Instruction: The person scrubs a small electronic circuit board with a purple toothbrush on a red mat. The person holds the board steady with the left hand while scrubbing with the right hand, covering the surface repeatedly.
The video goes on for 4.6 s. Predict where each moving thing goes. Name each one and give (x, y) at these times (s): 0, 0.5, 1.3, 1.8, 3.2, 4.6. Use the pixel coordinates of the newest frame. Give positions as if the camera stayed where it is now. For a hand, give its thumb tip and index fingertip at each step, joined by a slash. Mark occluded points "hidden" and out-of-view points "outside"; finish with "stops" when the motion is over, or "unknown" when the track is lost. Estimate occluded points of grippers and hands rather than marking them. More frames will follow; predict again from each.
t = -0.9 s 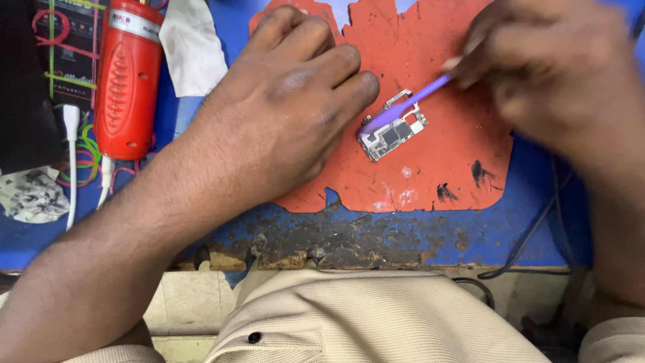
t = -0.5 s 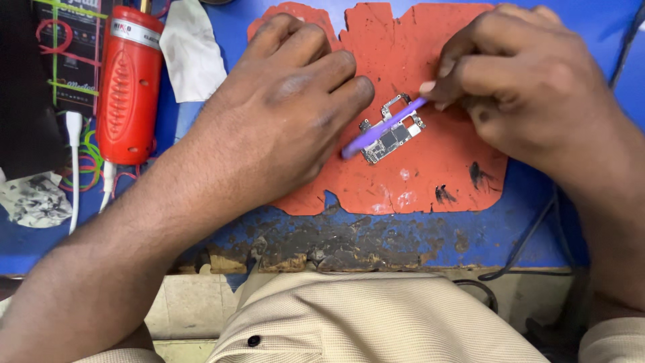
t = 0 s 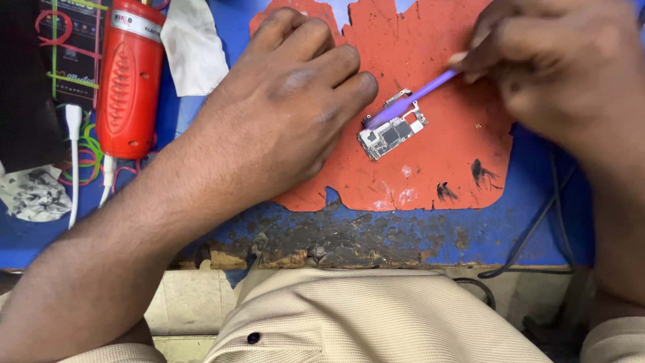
purple toothbrush: (423, 92) (415, 108) (407, 112) (427, 93) (419, 101) (441, 79)
left hand: (355, 105)/(344, 97) (343, 112)/(353, 95) (349, 112)/(349, 97) (347, 107)/(349, 94) (340, 112)/(347, 98) (340, 111)/(346, 101)
right hand: (467, 85)/(450, 88) (465, 73)/(453, 80) (463, 84)/(456, 93) (474, 80)/(462, 87) (498, 70)/(485, 77) (471, 66)/(470, 72)

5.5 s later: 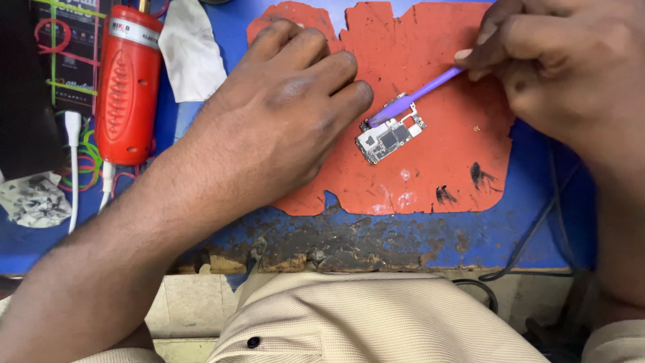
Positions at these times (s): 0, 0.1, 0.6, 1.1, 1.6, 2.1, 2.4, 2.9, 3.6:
purple toothbrush: (425, 90) (402, 107) (425, 98) (400, 130) (421, 111) (408, 122) (399, 124) (417, 99) (410, 116)
right hand: (458, 87)/(449, 94) (463, 87)/(448, 90) (459, 87)/(453, 95) (463, 95)/(455, 104) (463, 83)/(458, 87) (462, 95)/(458, 101) (467, 96)/(453, 102) (472, 70)/(456, 84) (476, 84)/(459, 85)

